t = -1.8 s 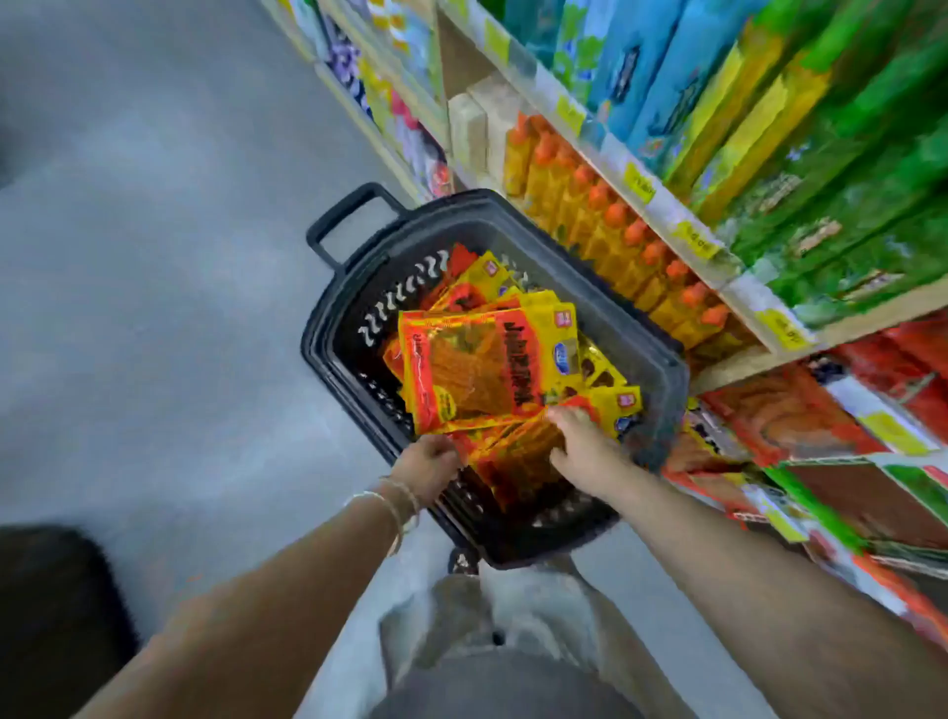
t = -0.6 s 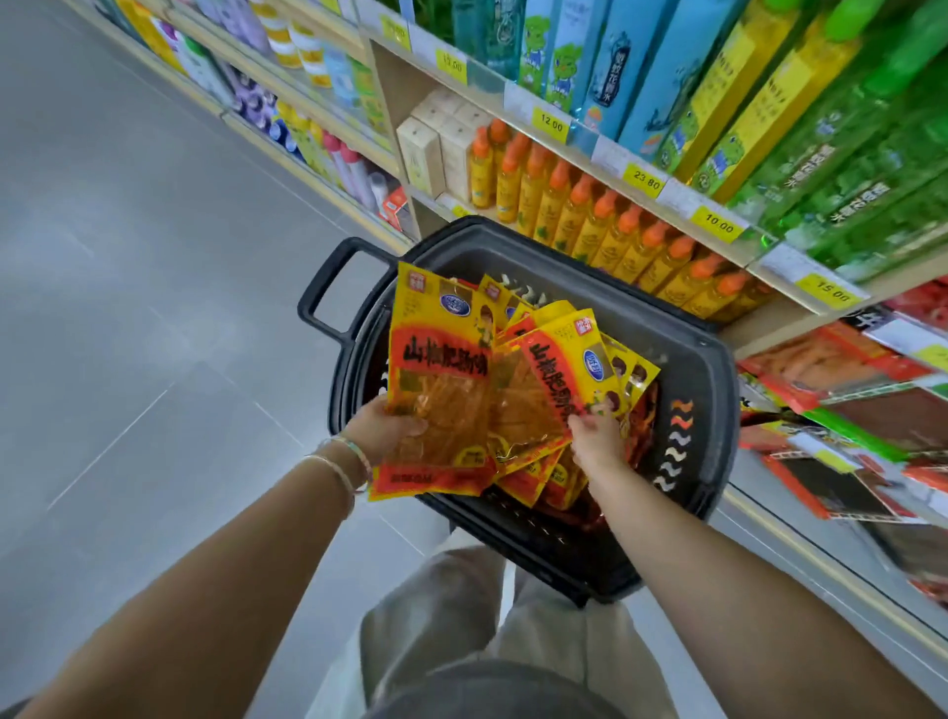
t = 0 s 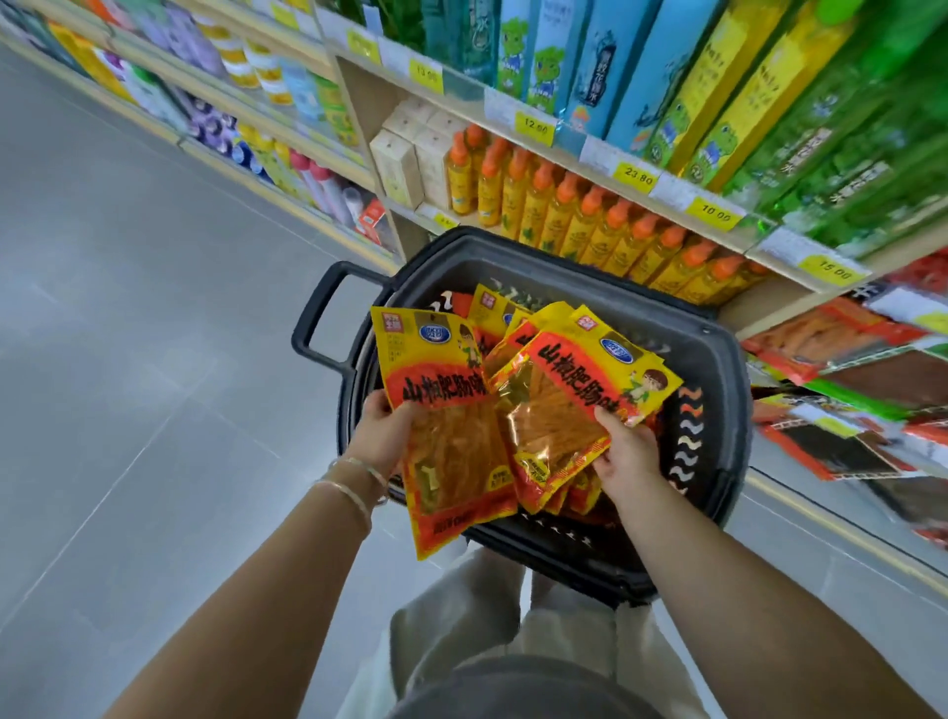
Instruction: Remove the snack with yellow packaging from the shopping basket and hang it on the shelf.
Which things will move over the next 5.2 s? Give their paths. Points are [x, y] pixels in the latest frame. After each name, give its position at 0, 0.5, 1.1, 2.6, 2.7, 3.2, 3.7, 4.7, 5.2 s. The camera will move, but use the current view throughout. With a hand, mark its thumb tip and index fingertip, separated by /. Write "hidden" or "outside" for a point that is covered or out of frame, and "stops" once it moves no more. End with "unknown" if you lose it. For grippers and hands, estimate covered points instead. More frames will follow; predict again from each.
yellow snack packet: [578, 403] [889, 497] outside hidden hidden hidden hidden hidden hidden
yellow snack packet: [444, 427] [655, 398] outside hidden hidden hidden hidden hidden hidden
left hand: [427, 406]/[417, 397] [682, 368]/[663, 367] outside/[938, 671] unknown
right hand: [590, 409]/[607, 415] [898, 508]/[888, 502] outside unknown

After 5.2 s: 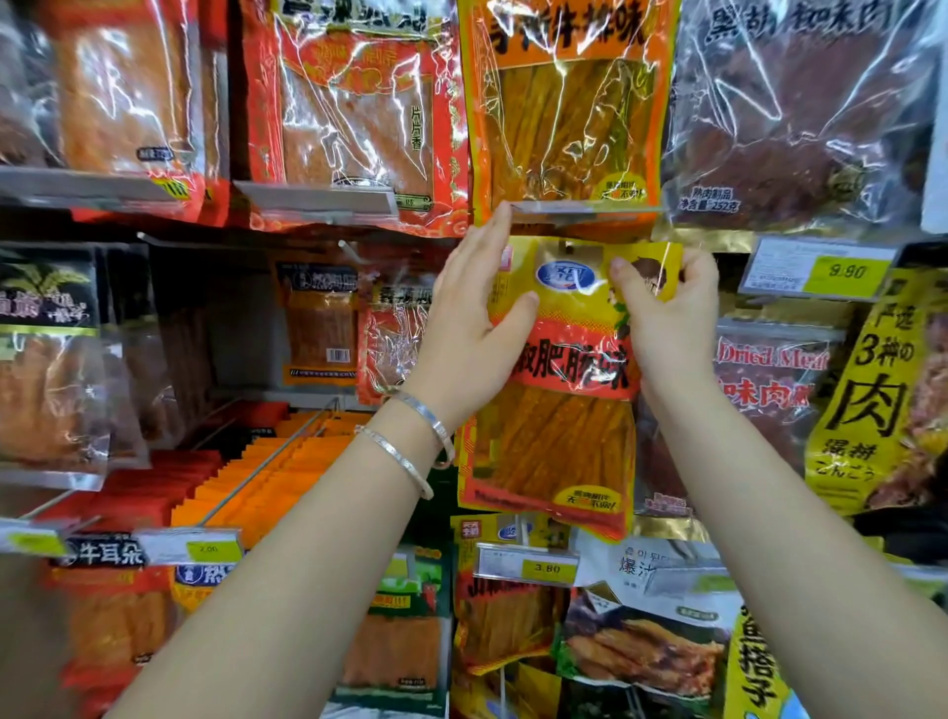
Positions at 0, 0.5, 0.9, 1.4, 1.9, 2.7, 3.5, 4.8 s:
yellow snack packet: [560, 385] [554, 376] [540, 364] [522, 344] [491, 364] hidden hidden hidden
left hand: [528, 290]/[500, 199] [522, 355]/[507, 286] [495, 424]/[490, 371] [502, 407]/[480, 347] [457, 481]/[471, 472] unknown
right hand: [616, 256]/[644, 257] [595, 301]/[648, 264] [568, 409]/[575, 353] [553, 380]/[550, 328] [542, 486]/[539, 476] unknown

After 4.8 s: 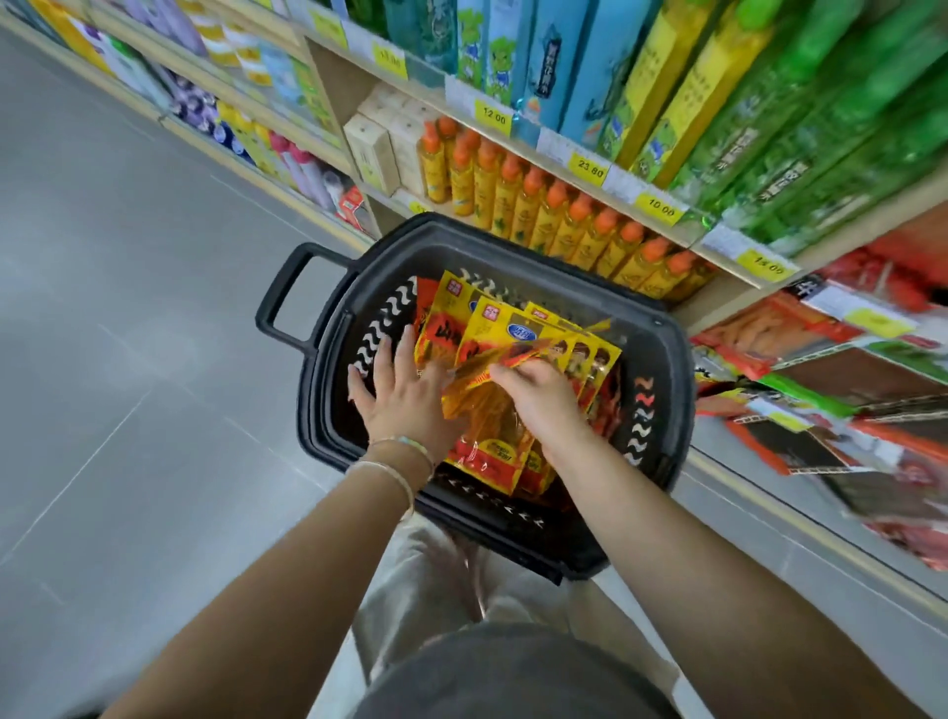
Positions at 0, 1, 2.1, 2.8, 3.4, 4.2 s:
yellow snack packet: [496, 422] [504, 395] outside outside outside hidden
yellow snack packet: [496, 371] [387, 383] [807, 568] outside outside hidden
left hand: [464, 412]/[446, 356] [368, 373]/[378, 365] [818, 552]/[797, 528] outside outside unknown
right hand: [487, 361]/[491, 389] [531, 374]/[549, 401] outside outside outside unknown

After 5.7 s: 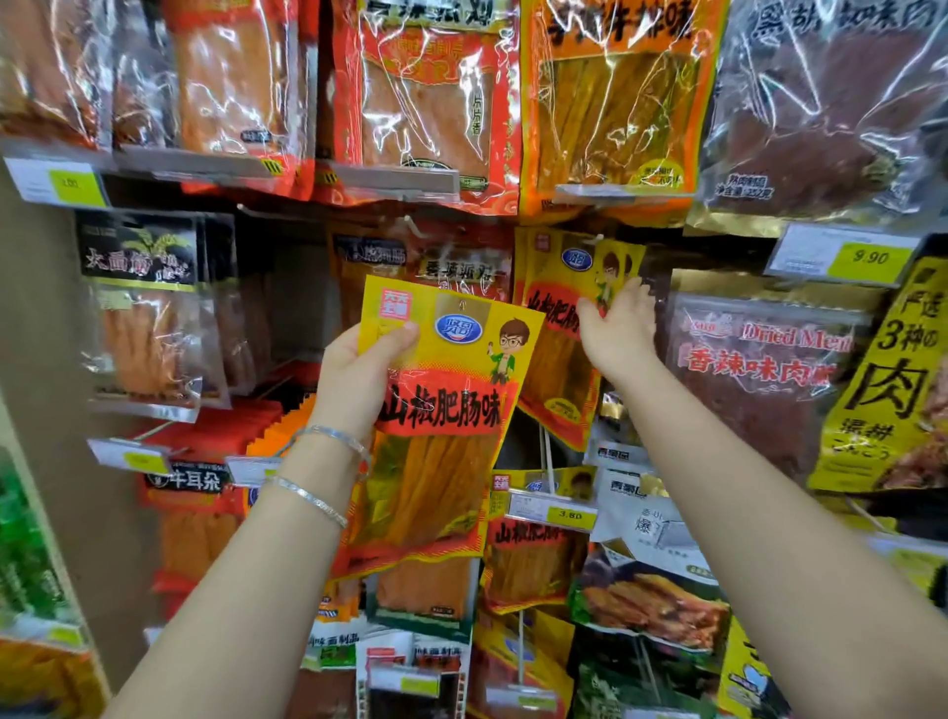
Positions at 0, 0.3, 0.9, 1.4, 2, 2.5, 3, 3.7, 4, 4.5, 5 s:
yellow snack packet: [566, 334] [597, 292] hidden hidden hidden hidden hidden hidden hidden hidden hidden
yellow snack packet: [437, 426] [490, 416] [602, 364] [590, 368] [572, 343] [558, 321] [543, 330] hidden hidden hidden hidden
left hand: [419, 323]/[424, 320] [468, 314]/[474, 310] [564, 259]/[546, 170] [568, 264]/[546, 177] [523, 399]/[520, 340] [524, 383]/[517, 322] [471, 423]/[484, 412] outside unknown
right hand: [585, 296]/[637, 278] [572, 312]/[572, 312] [651, 234]/[647, 249] [640, 247]/[634, 269] [586, 398]/[612, 337] [581, 352]/[597, 302] [549, 413]/[551, 414] outside outside outside outside

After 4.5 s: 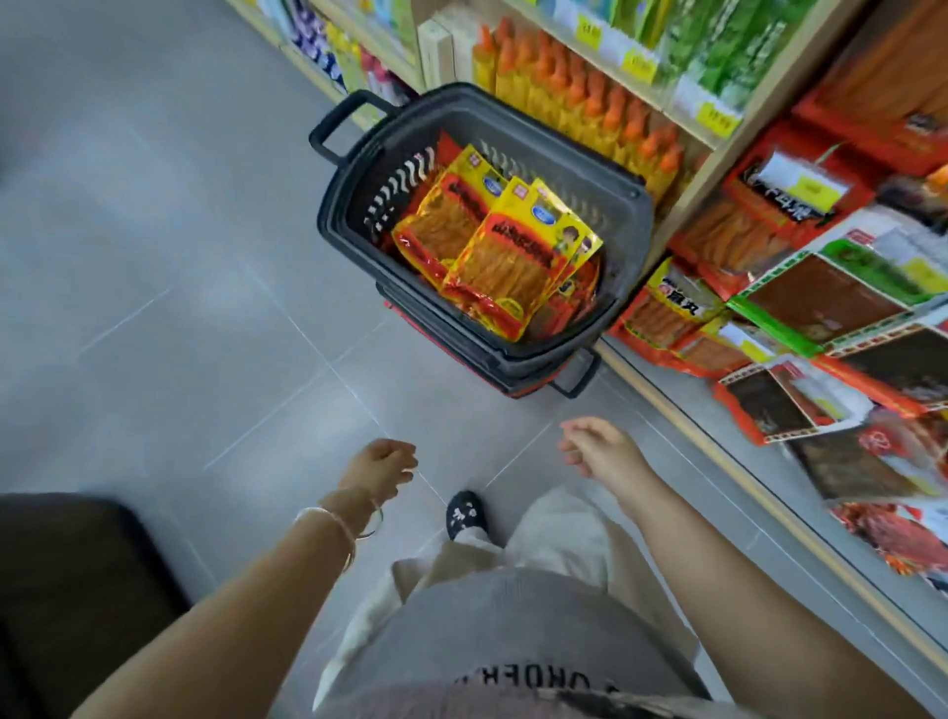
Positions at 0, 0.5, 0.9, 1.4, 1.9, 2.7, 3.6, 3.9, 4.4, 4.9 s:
yellow snack packet: hidden hidden hidden hidden [530, 263] [515, 251] [744, 572] outside outside hidden
yellow snack packet: [514, 259] [514, 259] [513, 251] [503, 195] [442, 199] [440, 187] [668, 357] [733, 486] outside outside
left hand: [404, 453]/[416, 451] [422, 300]/[432, 299] [438, 278]/[446, 281] [453, 202]/[438, 221] [427, 179]/[428, 197] [437, 153]/[429, 185] [673, 318]/[652, 309] [726, 457]/[720, 456] outside outside
right hand: [569, 429]/[561, 430] [542, 281]/[540, 285] [522, 276]/[538, 304] [512, 221]/[529, 229] [539, 270]/[548, 282] [537, 239]/[540, 239] [729, 586]/[733, 580] outside outside unknown

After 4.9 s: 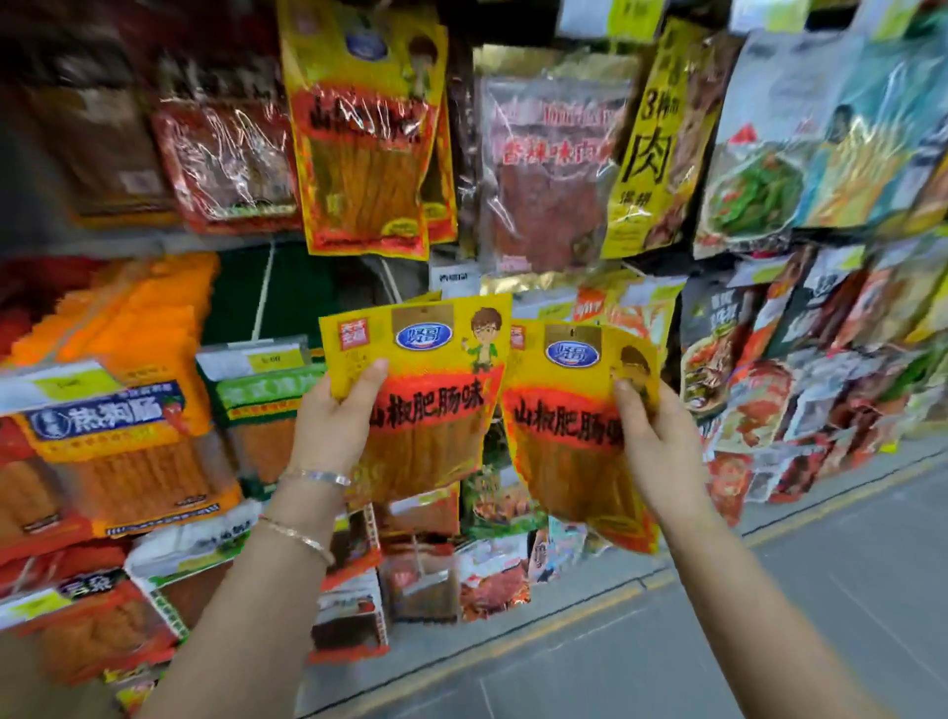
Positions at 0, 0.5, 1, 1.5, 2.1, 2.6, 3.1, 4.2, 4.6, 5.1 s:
yellow snack packet: [581, 433] [518, 225] [435, 151] [420, 170] [421, 121] hidden hidden hidden hidden hidden
yellow snack packet: [418, 403] [389, 296] [335, 225] [307, 209] [323, 185] [416, 169] [426, 141] [386, 138] [367, 130] [363, 144]
left hand: [380, 356]/[385, 366] [293, 221]/[311, 240] [231, 146]/[250, 168] [224, 128]/[245, 147] [243, 97]/[263, 111] [329, 43]/outside [382, 33]/outside [371, 241]/[347, 158] [362, 222]/[330, 161] [321, 342]/[332, 322]
right hand: [617, 381]/[607, 402] [543, 133]/[546, 176] [455, 37]/[448, 64] [442, 53]/[427, 74] [427, 37]/[437, 11] [444, 9]/[444, 22] outside/[444, 18] [416, 208]/[416, 135] [420, 196]/[399, 133] [420, 338]/[412, 321]

